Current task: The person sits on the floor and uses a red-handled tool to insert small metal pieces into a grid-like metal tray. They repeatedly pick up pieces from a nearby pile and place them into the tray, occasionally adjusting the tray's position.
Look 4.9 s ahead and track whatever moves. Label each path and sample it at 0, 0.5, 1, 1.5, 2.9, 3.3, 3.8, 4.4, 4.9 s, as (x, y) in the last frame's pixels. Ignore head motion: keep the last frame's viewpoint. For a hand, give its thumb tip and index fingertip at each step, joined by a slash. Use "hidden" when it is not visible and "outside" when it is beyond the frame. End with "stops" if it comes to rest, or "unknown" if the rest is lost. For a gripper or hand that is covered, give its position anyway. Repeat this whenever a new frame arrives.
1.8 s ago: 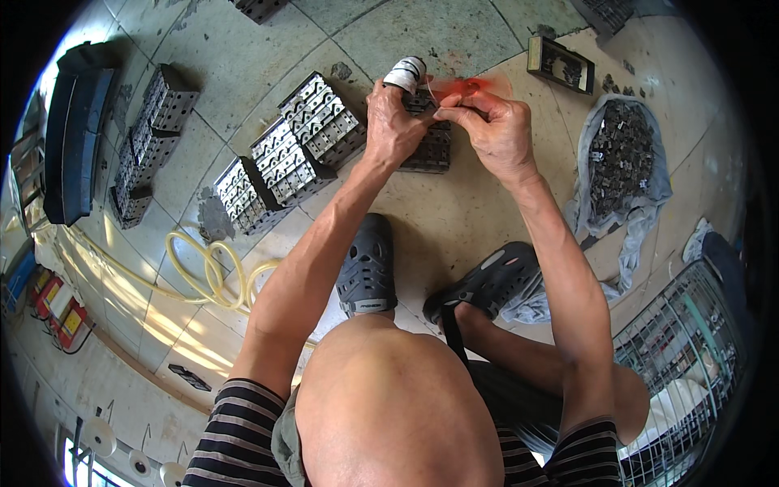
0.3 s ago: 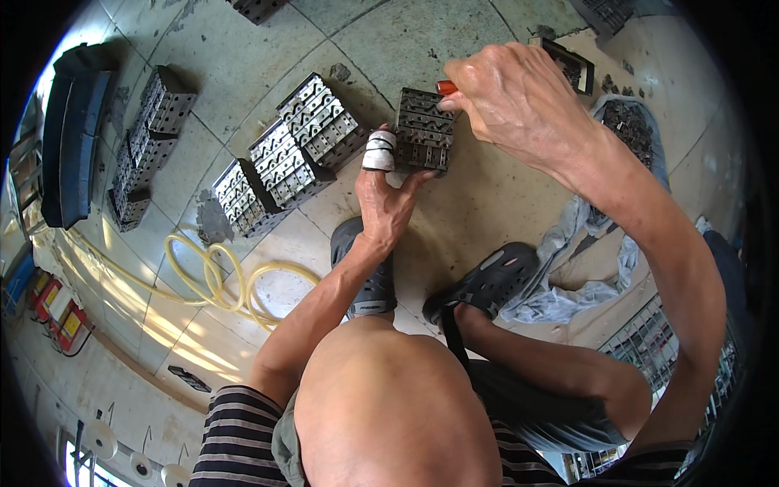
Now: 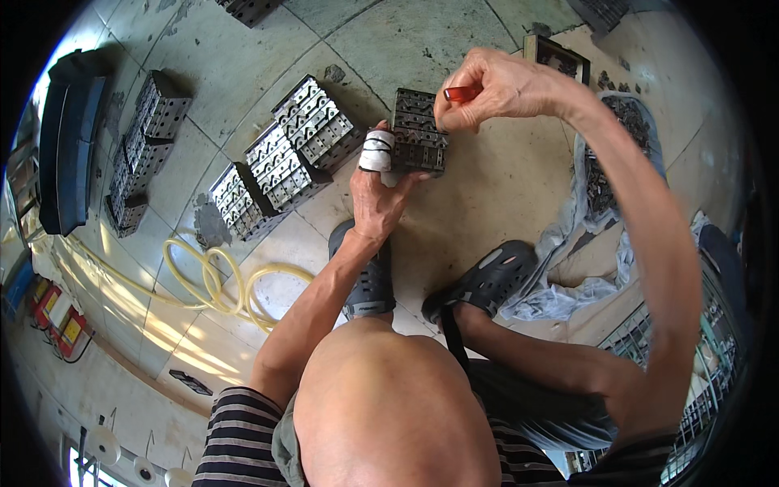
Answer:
red T-handle hex key: (460, 94) (455, 77) (523, 13) (487, 109) (438, 30) (452, 43) (473, 64) (434, 59) (437, 58)
left hand: (427, 175)/(387, 125) (426, 174)/(385, 125) (426, 172)/(383, 125) (425, 166)/(378, 124) (457, 167)/(388, 120) (456, 167)/(416, 119) (450, 166)/(395, 105) (411, 104)/(407, 80) (420, 96)/(406, 67)
right hand: (451, 127)/(463, 125) (433, 90)/(442, 83) (475, 38)/(478, 43) (471, 113)/(482, 118) (435, 55)/(444, 44) (410, 59)/(422, 52) (434, 40)/(432, 31) (415, 82)/(421, 71) (412, 83)/(416, 73)

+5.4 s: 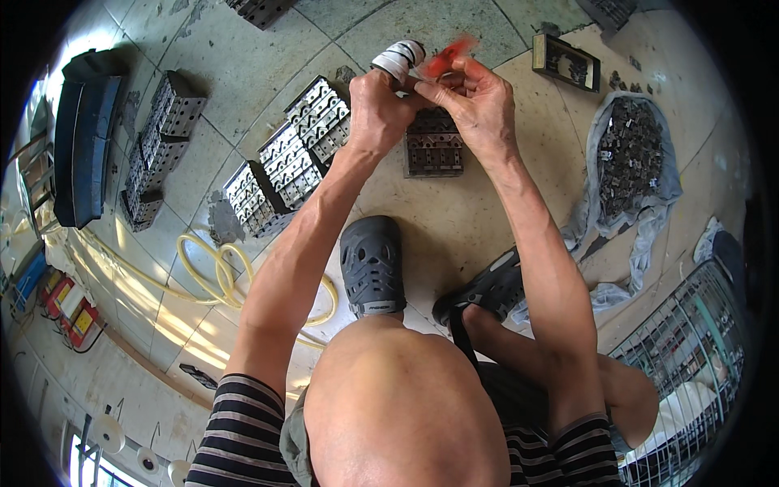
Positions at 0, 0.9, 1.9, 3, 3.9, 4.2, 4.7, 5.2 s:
red T-handle hex key: (446, 60) (492, 79) (432, 73) (452, 69) (460, 74) (460, 96) (486, 150) (470, 92)
left hand: (432, 99)/(416, 63) (390, 79)/(380, 52) (466, 177)/(399, 124) (430, 116)/(424, 84) (434, 111)/(427, 78) (429, 125)/(427, 96) (410, 99)/(404, 65) (378, 75)/(367, 52)
right hand: (423, 76)/(424, 69) (451, 99)/(448, 95) (457, 67)/(443, 58) (423, 76)/(425, 34) (433, 94)/(433, 89) (435, 113)/(430, 107) (461, 144)/(456, 131) (464, 118)/(465, 123)

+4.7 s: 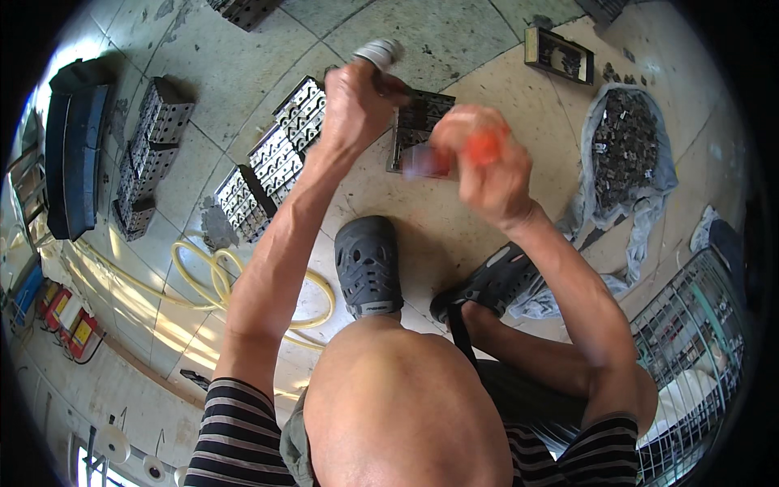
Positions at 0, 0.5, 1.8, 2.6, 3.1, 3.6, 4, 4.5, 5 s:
red T-handle hex key: (480, 147) (462, 88) (430, 61) (442, 63) (454, 65) (446, 73) (443, 64) (445, 61) (451, 95)
left hand: (401, 97)/(393, 62) (368, 73)/(355, 50) (409, 100)/(402, 95) (460, 156)/(425, 115) (444, 152)/(407, 99) (415, 107)/(410, 82) (419, 101)/(410, 75) (424, 101)/(412, 76) (408, 116)/(402, 94)
right hand: (454, 142)/(448, 129) (456, 114)/(457, 119) (438, 68)/(429, 49) (373, 71)/(395, 57) (427, 73)/(423, 57) (412, 95)/(417, 86) (418, 84)/(421, 78) (412, 84)/(419, 74) (421, 105)/(415, 98)

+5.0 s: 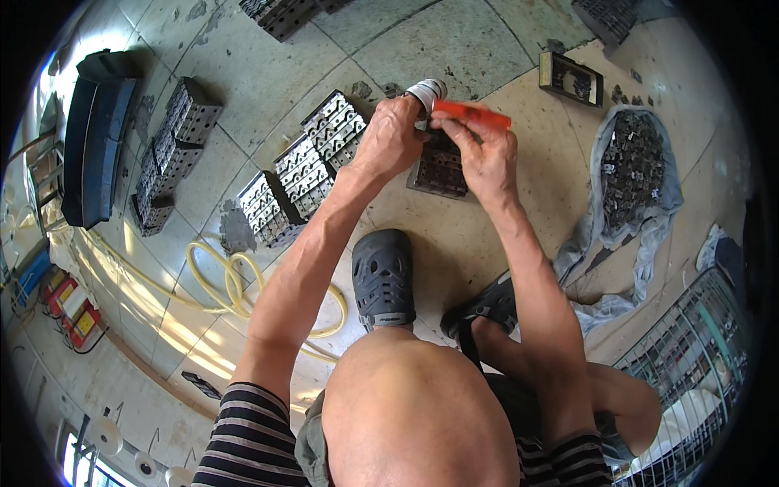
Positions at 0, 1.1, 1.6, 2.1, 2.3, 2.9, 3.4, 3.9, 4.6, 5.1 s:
red T-handle hex key: (470, 116) (491, 94) (489, 114) (479, 109) (475, 107) (466, 114) (463, 99) (464, 92) (479, 78) (500, 102)
left hand: (429, 134)/(424, 113) (434, 142)/(433, 120) (449, 127)/(433, 94) (448, 130)/(428, 94) (451, 129)/(432, 93) (437, 164)/(421, 130) (452, 189)/(414, 144) (455, 190)/(416, 151) (462, 175)/(419, 137) (426, 146)/(414, 140)
right hand: (443, 124)/(438, 117) (462, 121)/(457, 119) (447, 129)/(453, 122) (446, 128)/(450, 124) (450, 129)/(452, 125) (491, 119)/(478, 87) (431, 132)/(447, 125) (441, 103)/(448, 92) (456, 95)/(451, 93) (468, 101)/(481, 93)

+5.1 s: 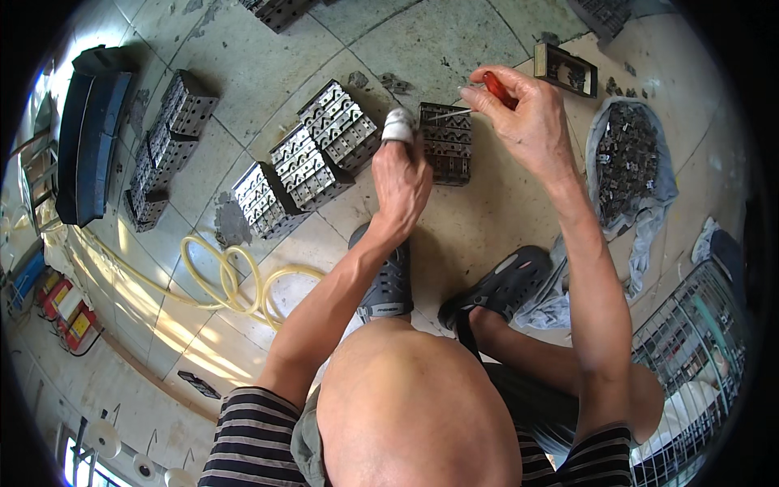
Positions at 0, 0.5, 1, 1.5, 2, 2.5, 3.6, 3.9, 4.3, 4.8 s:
red T-handle hex key: (497, 90) (466, 95) (468, 97) (470, 98) (472, 99) (471, 98) (455, 106) (461, 110) (495, 88) (484, 83)
dark grid-like metal tray: (446, 144) (445, 142) (430, 126) (444, 165) (440, 148) stops
left hand: (422, 135)/(411, 130) (450, 179)/(406, 142) (467, 161)/(438, 126) (473, 171)/(437, 120) (434, 122)/(423, 93) (441, 118)/(438, 85) (417, 124)/(414, 109) (428, 113)/(413, 106) (441, 114)/(436, 102) (442, 116)/(436, 102)
right hand: (465, 89)/(477, 81) (438, 102)/(445, 88) (390, 111)/(423, 105) (407, 147)/(434, 139) (434, 115)/(438, 103) (439, 109)/(443, 99) (437, 121)/(443, 117) (439, 119)/(445, 115) (460, 103)/(464, 99) (454, 101)/(461, 99)

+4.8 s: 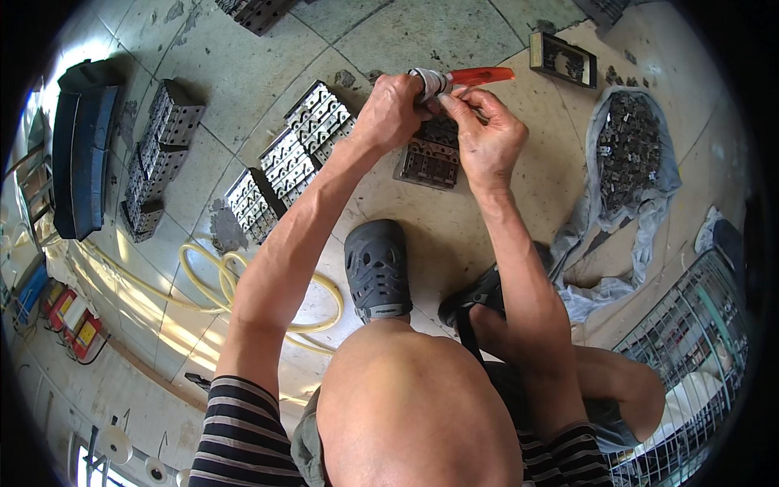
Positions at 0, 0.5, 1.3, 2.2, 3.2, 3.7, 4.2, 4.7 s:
red T-handle hex key: (477, 77) (483, 87) (472, 81) (398, 3) (462, 67) (482, 65) (468, 69) (466, 62)
left hand: (434, 112)/(428, 98) (417, 107)/(406, 85) (431, 183)/(398, 155) (438, 185)/(408, 157) (420, 150)/(409, 132) (366, 208)/(363, 184) (317, 247)/(320, 243) (438, 189)/(412, 153)
right hand: (446, 97)/(453, 95) (441, 99)/(448, 95) (436, 106)/(439, 102) (430, 33)/(431, 18) (452, 86)/(446, 50) (460, 87)/(462, 53) (452, 90)/(448, 56) (449, 93)/(435, 59)

